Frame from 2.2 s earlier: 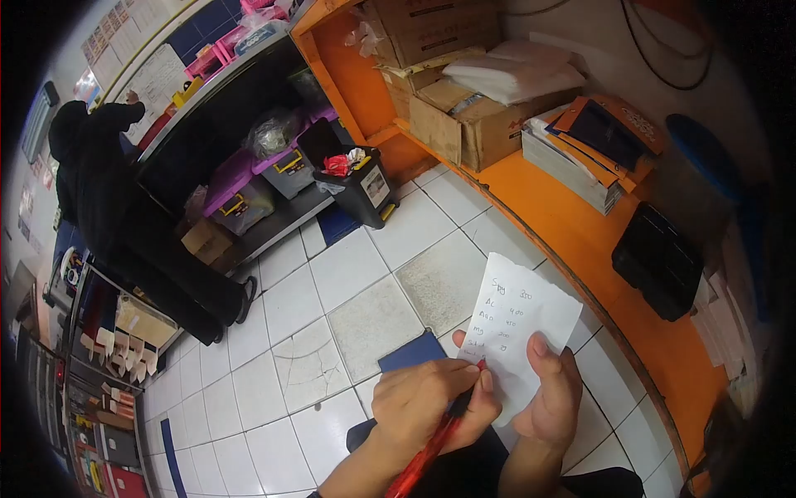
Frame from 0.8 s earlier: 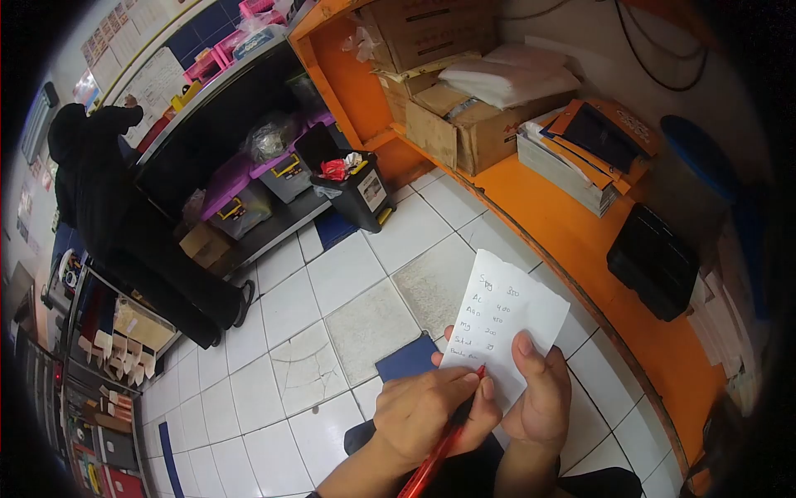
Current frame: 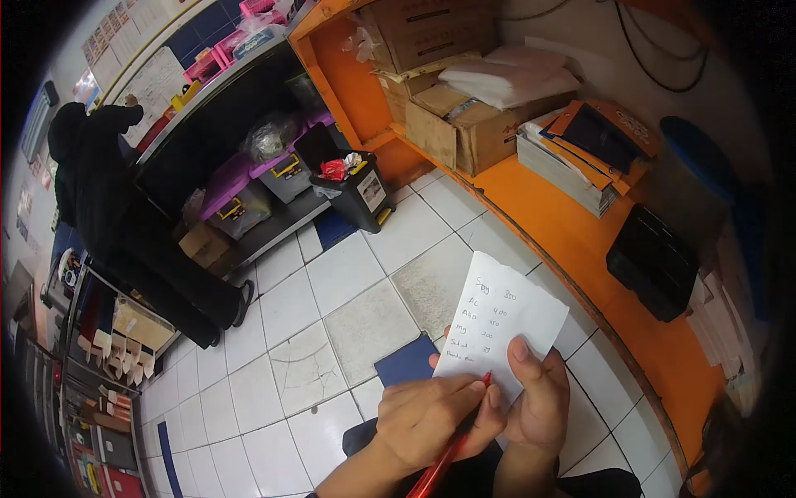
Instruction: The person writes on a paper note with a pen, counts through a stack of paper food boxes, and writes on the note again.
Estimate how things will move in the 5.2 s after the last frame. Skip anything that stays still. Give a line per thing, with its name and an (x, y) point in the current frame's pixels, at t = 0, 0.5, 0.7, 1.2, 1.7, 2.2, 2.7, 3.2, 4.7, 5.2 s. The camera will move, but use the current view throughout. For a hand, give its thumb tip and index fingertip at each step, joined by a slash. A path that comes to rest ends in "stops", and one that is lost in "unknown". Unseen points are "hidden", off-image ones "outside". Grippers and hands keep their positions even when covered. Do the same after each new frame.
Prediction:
white paper note: (500, 326) (496, 327) (494, 328) (493, 328) (528, 309) (478, 329) (485, 328) (484, 310) (468, 237) (502, 290)
red pen: (448, 451) (446, 450) (444, 449) (429, 437) (431, 403) (549, 329) (542, 313) (531, 306) (453, 276) (451, 358)
left hand: (492, 387)/(475, 387) (492, 384)/(476, 381) (487, 379)/(468, 381) (478, 375)/(451, 377) (478, 326)/(447, 307) (531, 313)/(527, 305) (532, 301)/(529, 296) (527, 293)/(520, 293) (452, 242)/(453, 253) (478, 296)/(461, 295)
right hand: (518, 339)/(475, 322) (526, 336)/(472, 322) (518, 341)/(472, 329) (506, 343)/(460, 328) (548, 305)/(523, 280) (503, 112)/(510, 94) (489, 86)/(496, 65) (490, 97)/(493, 65) (487, 114)/(499, 99) (517, 275)/(489, 257)

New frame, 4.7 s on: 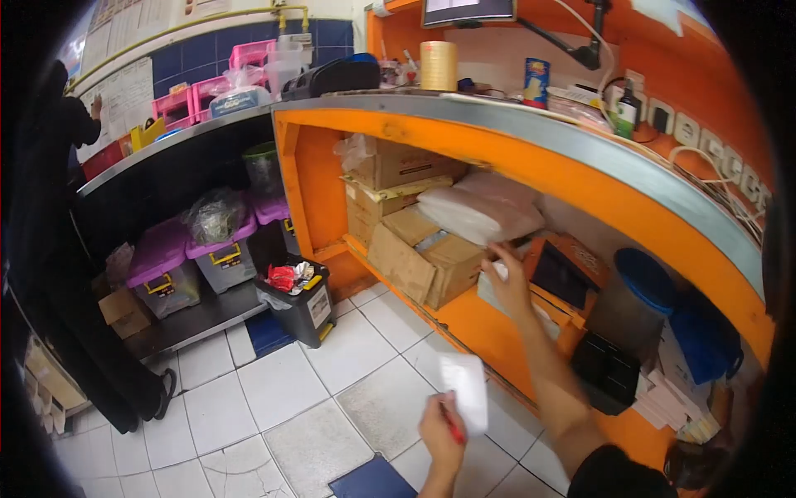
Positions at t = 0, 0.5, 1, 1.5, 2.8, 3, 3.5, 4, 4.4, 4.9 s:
white paper note: (465, 388) (522, 440) (525, 465) (518, 458) (539, 473) (543, 474) (540, 473) stops
red pen: (451, 423) (490, 497) outside (498, 494) outside outside outside outside stops
flat orange and navy cartons: (562, 276) (562, 276) (562, 276) (570, 246) (590, 305) stops
left hand: (451, 394)/(448, 402) (506, 449)/(493, 451) (506, 459)/(501, 458) (509, 453)/(500, 452) outside outside outside outside stops
right hand: (483, 266)/(491, 249) (537, 429)/(505, 415) (556, 330)/(561, 296) (587, 257)/(587, 253) (556, 474)/(512, 459) (559, 476)/(516, 461) (555, 478)/(516, 463) (559, 473)/(512, 459) stops

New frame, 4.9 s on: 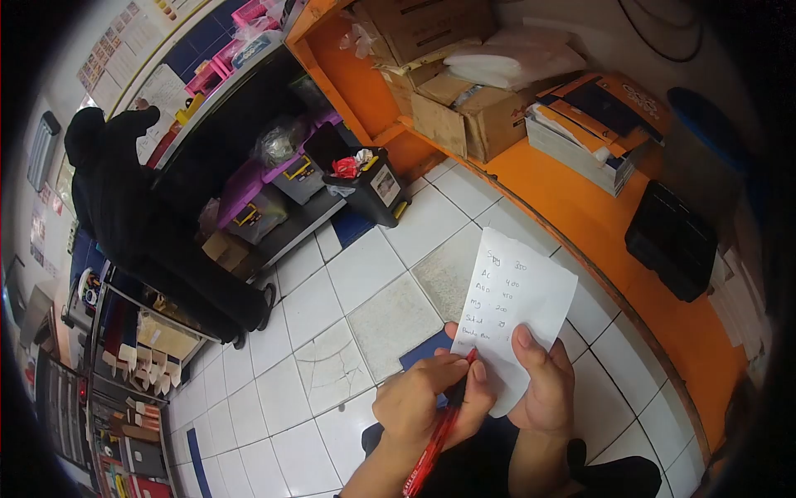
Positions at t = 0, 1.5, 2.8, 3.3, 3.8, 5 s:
left hand: (477, 363)/(452, 365) (492, 369)/(466, 378) (489, 368)/(464, 372) (497, 372)/(472, 376) (470, 364)/(448, 370) (475, 363)/(450, 369)
right hand: (524, 328)/(483, 294) (519, 333)/(479, 300) (520, 331)/(480, 298) (521, 332)/(480, 303) (541, 315)/(491, 290) (543, 318)/(491, 295)

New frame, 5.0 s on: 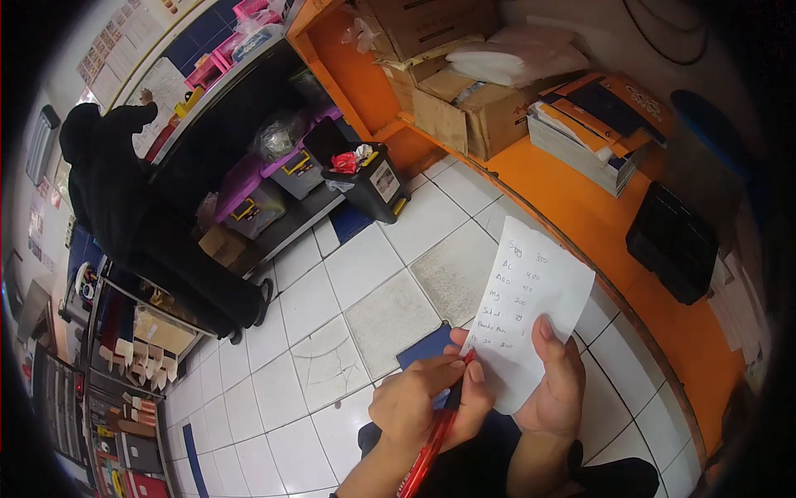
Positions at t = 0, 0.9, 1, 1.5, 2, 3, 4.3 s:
white paper note: (526, 309) (525, 310) (526, 310) (523, 310) (521, 311) (525, 309) (549, 282)
red pen: (437, 430) (441, 433) (443, 431) (450, 435) (456, 436) (457, 439) (486, 337)
left hand: (477, 364)/(451, 369) (485, 367)/(457, 375) (488, 366)/(460, 374) (495, 369)/(471, 376) (501, 372)/(472, 378) (507, 374)/(482, 378) (484, 312)/(468, 320)
right hand: (547, 318)/(493, 294) (550, 317)/(496, 293) (550, 317)/(498, 290) (542, 319)/(496, 293) (541, 325)/(496, 294) (544, 322)/(498, 293) (580, 257)/(576, 266)

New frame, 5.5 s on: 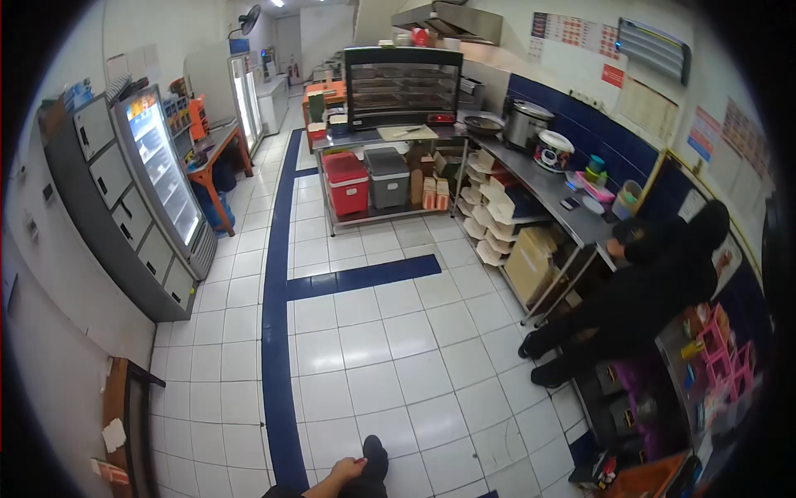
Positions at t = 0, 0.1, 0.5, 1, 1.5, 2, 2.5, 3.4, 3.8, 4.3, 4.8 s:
white paper note: hidden hidden (423, 334) (401, 216) (385, 169) (419, 153) (426, 161) (440, 185) (440, 190) stops
red pen: hidden hidden (396, 335) (380, 227) (369, 172) (404, 147) (416, 148) (430, 183) (432, 190) stops

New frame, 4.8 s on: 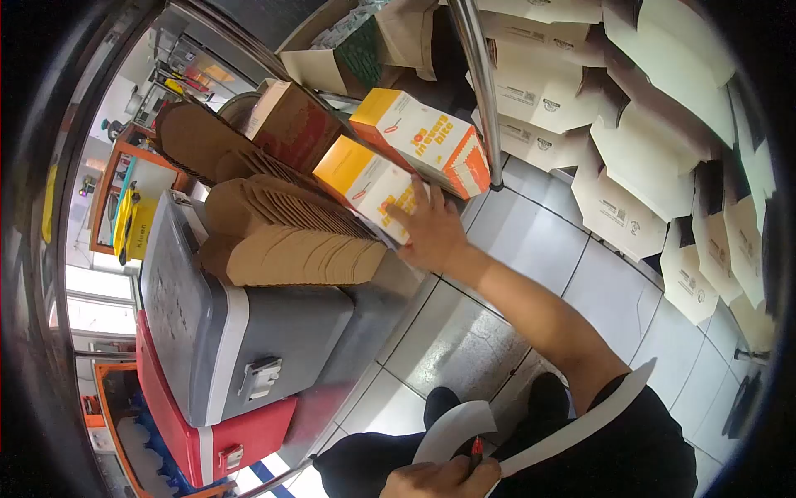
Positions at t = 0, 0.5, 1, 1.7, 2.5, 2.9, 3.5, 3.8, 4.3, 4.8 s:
white paper note: (547, 446) (519, 440) (437, 367) (409, 305) (408, 316) (411, 309) (456, 391) (470, 360) (458, 355) (459, 353)
red pen: (475, 454) (462, 457) (385, 420) (423, 256) (404, 269) (409, 255) (491, 337) (497, 314) (483, 300) (485, 301)
stack of orange and white paper food boxes: (371, 189) (375, 185) (385, 191) (390, 196) (410, 219) (415, 222) (511, 334) (509, 317) (503, 306) (505, 311)
left hand: (492, 461)/(492, 432) (492, 462)/(479, 453) (405, 378)/(391, 356) (438, 245)/(408, 206) (434, 264)/(375, 213) (435, 240)/(385, 217) (515, 331)/(487, 312) (518, 316)/(490, 298) (502, 298)/(478, 285) (504, 297)/(475, 286)
right hand: (406, 249)/(391, 206) (414, 232)/(408, 196) (450, 204)/(466, 213) (468, 200)/(446, 219) (464, 240)/(456, 219) (451, 262)/(451, 192) (521, 371)/(526, 300) (530, 353)/(537, 316) (526, 343)/(524, 348) (531, 350)/(529, 359)

